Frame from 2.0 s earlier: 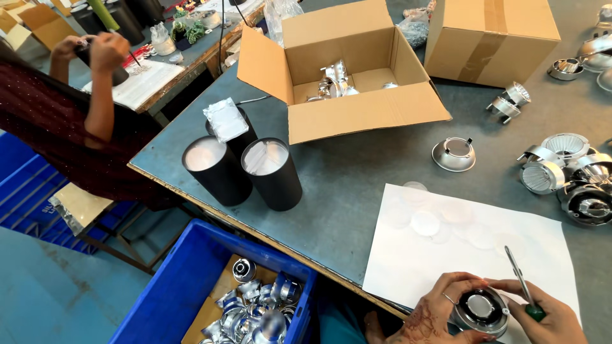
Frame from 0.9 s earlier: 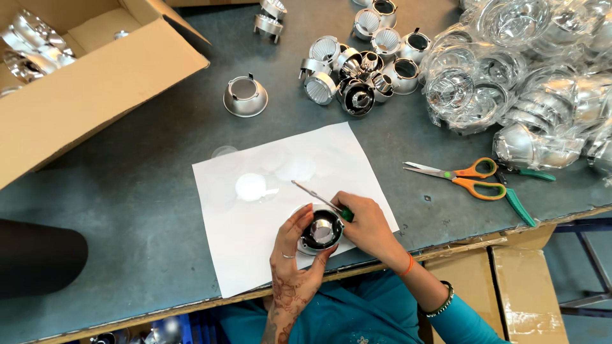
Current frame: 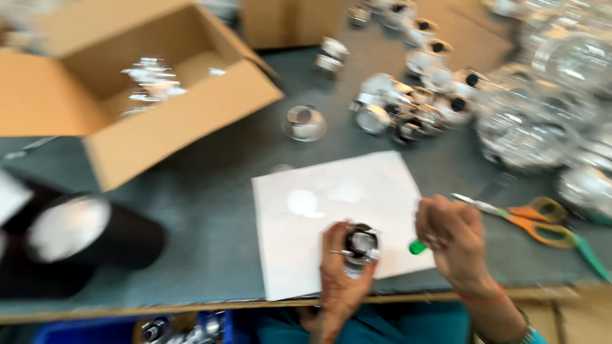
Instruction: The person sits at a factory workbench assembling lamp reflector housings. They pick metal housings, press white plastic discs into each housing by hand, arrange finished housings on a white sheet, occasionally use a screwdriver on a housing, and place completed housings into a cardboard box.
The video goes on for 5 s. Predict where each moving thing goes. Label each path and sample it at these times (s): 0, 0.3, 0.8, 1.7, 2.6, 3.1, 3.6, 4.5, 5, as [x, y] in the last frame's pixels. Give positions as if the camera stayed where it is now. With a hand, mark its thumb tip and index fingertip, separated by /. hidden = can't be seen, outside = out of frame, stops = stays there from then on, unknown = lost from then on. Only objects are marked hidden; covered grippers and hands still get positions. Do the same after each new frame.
green-handled screwdriver: [430, 234] [381, 204] [375, 189] [387, 189] [415, 220] [464, 222] [399, 190] [417, 214] [410, 216]
silver housing with black reflector insert: [360, 247] [365, 235] [370, 230] [369, 230] [370, 229] [363, 241] [362, 241] [290, 236] [218, 118]
left hand: [372, 262]/[347, 222] [376, 258]/[346, 224] [383, 253]/[354, 225] [384, 253]/[351, 226] [387, 248]/[353, 220] [388, 255]/[350, 219] [388, 255]/[349, 219] [253, 241]/[280, 217] [182, 129]/[193, 114]
right hand: [445, 204]/[452, 240] [379, 194]/[397, 212] [363, 175]/[374, 202] [383, 171]/[388, 197] [423, 198]/[425, 222] [445, 207]/[443, 237] [379, 180]/[385, 210] [401, 205]/[419, 212] [391, 211]/[404, 212]

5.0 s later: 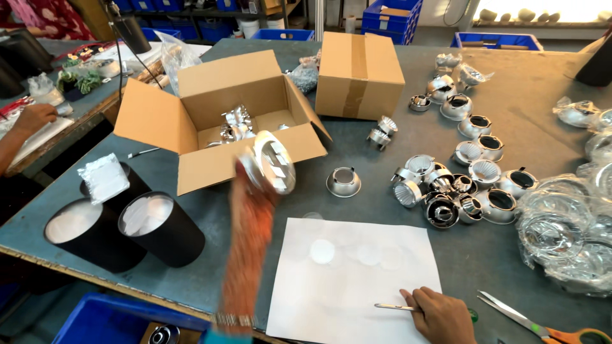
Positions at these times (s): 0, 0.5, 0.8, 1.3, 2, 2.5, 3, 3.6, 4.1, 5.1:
green-handled screwdriver: [426, 311] [418, 312] [415, 314] [419, 313] [445, 305] [438, 306] [421, 327] [410, 337] [422, 305] [382, 335]
silver housing with black reflector insert: [269, 164] [227, 131] [220, 132] stops
silver conical housing: [343, 182] [343, 182] [343, 182] [350, 181] [376, 318] [376, 318] [376, 318] [364, 321] [351, 326] [361, 331]
chrome ribbed reflector insert: [408, 193] [408, 193] [408, 193] [408, 193] [406, 193] [390, 199] [308, 279] [317, 287] [312, 294] [346, 337]
left hand: [235, 169]/[248, 158] [236, 105]/[227, 102] [333, 140]/[336, 137] [364, 195]/[336, 158] [404, 210]/[397, 187] [402, 211]/[391, 186] [329, 291]/[302, 258] [328, 305]/[302, 268] [324, 316]/[300, 274] outside/[336, 306]
right hand: [407, 297]/[420, 303] [400, 300]/[412, 305] [396, 300]/[412, 309] [403, 296]/[417, 307] [432, 281]/[444, 302] [423, 283]/[438, 303] [399, 319]/[403, 301] outside/[381, 298] [395, 312]/[396, 294] outside/[357, 301]

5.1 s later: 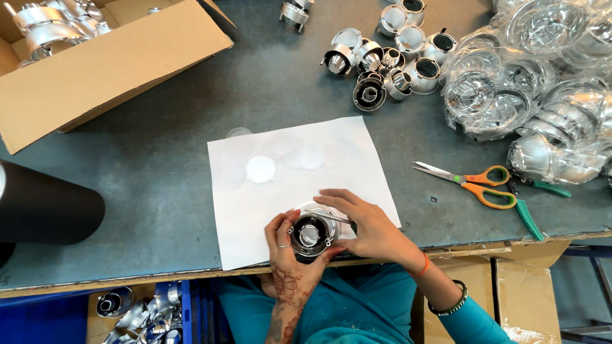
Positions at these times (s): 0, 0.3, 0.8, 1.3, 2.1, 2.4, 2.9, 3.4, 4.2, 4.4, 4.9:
green-handled screwdriver: [344, 221] [338, 216] [340, 205] [342, 205] [419, 162] [348, 177] [358, 155] [397, 212] [345, 159] [379, 146] [362, 131]
silver conical housing: [323, 224] [324, 218] [321, 227] [312, 223] [322, 224] [324, 223] [324, 221] [328, 223] [327, 216] [327, 215] [319, 210]
chrome ribbed reflector insert: [310, 233] [300, 229] [319, 224] [312, 219] [324, 216] [325, 214] [327, 213] [333, 214] [331, 209] [331, 207] [320, 202]
left hand: [339, 251]/[295, 210] [324, 246]/[288, 204] [335, 243]/[313, 197] [338, 238]/[301, 196] [342, 227]/[311, 196] [343, 227]/[311, 195] [349, 230]/[307, 191] [349, 238]/[306, 189] [346, 234]/[300, 187] [345, 234]/[300, 187] [341, 230]/[297, 181]
right hand: [332, 248]/[315, 199] [322, 242]/[318, 196] [334, 238]/[327, 177] [327, 238]/[328, 177] [425, 138]/[413, 190] [350, 148]/[353, 182] [349, 141]/[350, 178] [394, 200]/[391, 231] [344, 138]/[343, 173] [369, 135]/[353, 169] [349, 126]/[360, 137]

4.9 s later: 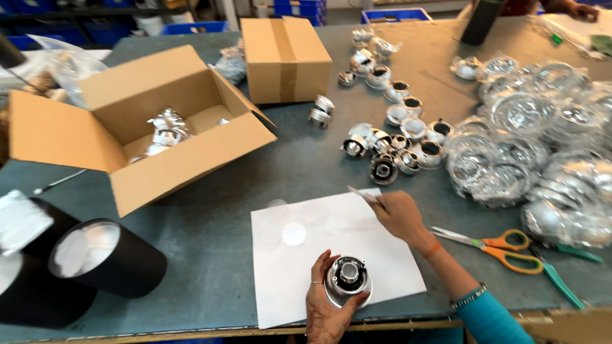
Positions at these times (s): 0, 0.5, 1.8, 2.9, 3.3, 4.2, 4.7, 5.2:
green-handled screwdriver: [381, 204] [390, 215] [394, 207] stops
silver conical housing: [347, 282] [180, 123] [216, 115] stops
chrome ribbed reflector insert: [348, 273] [174, 113] [207, 116] stops
silver conical housing: [362, 61] [362, 61] [362, 61] [362, 61] [362, 56] [389, 85] [326, 91] [254, 164]
silver conical housing: [379, 76] [379, 76] [379, 76] [379, 76] [377, 76] [394, 105] [352, 117] [268, 187]
chrome reflector insert with black back: [406, 161] [406, 161] [397, 159] [343, 116] stops
left hand: [368, 294]/[325, 248] [213, 117]/[179, 86] [342, 173]/[326, 156] [344, 184]/[333, 155] [331, 170]/[330, 155] [342, 197]/[328, 169] [347, 187]/[333, 163] [342, 190]/[326, 173]
right hand: [369, 199]/[380, 209] [373, 221]/[388, 213] [390, 153]/[397, 139] [368, 63]/[370, 42] [351, 69]/[363, 53] [395, 98]/[387, 82] [356, 105]/[344, 97] [264, 182]/[256, 169]

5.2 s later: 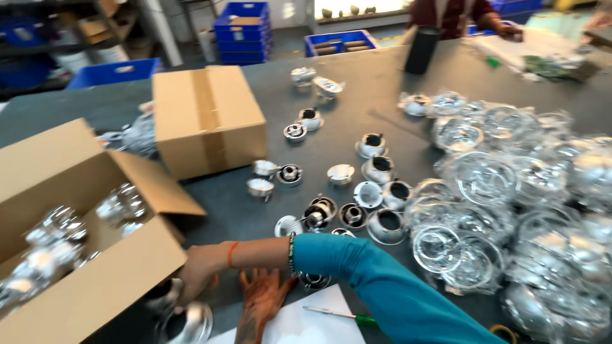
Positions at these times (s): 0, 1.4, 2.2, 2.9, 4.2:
silver conical housing: [186, 324] [173, 336] stops
silver conical housing: [372, 145] [271, 170] [206, 255] stops
silver conical housing: [380, 170] [276, 215] [219, 301] stops
silver conical housing: [397, 195] hidden [397, 198] [378, 224] outside
silver conical housing: [387, 226] [387, 226] [387, 226] [392, 245] outside
left hand: [296, 278]/[276, 253] [303, 273]/[283, 242] [301, 277]/[282, 244] [304, 273]/[283, 238] outside
right hand: [181, 316]/[175, 285] [278, 200]/[268, 193] [389, 191]/[374, 178] [392, 230]/[380, 230] outside

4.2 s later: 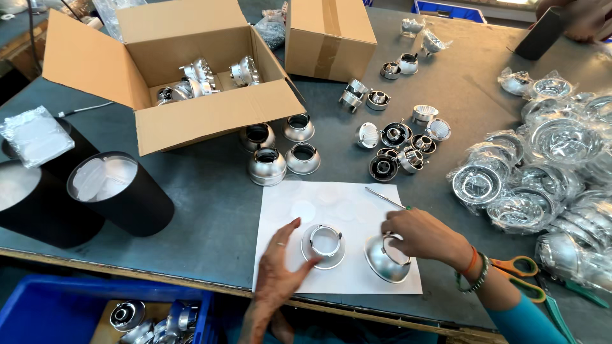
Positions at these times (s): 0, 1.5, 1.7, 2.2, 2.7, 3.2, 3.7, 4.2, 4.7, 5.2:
silver conical housing: [323, 246] [312, 262] [328, 268] [332, 260] [332, 260] [332, 260] [327, 267] stops
translucent white plastic disc: hidden [330, 209] [338, 226] [329, 238] [340, 232] [351, 226] [337, 252] [332, 257] [332, 264] [331, 265]
left hand: [319, 260]/[296, 219] [329, 285]/[290, 222] [343, 294]/[307, 222] [319, 253]/[313, 248] [268, 207]/[266, 200] [254, 242]/[253, 224] [337, 302]/[303, 221] [348, 295]/[296, 220] [341, 295]/[294, 222] [343, 293]/[296, 227]
right hand: [387, 245]/[380, 237] [333, 215]/[327, 201] [344, 227]/[340, 216] [343, 233]/[338, 226] [328, 266]/[326, 261] [352, 227]/[349, 215] [343, 255]/[339, 238] [353, 256]/[341, 244] [345, 261]/[343, 248] [342, 263]/[343, 255]

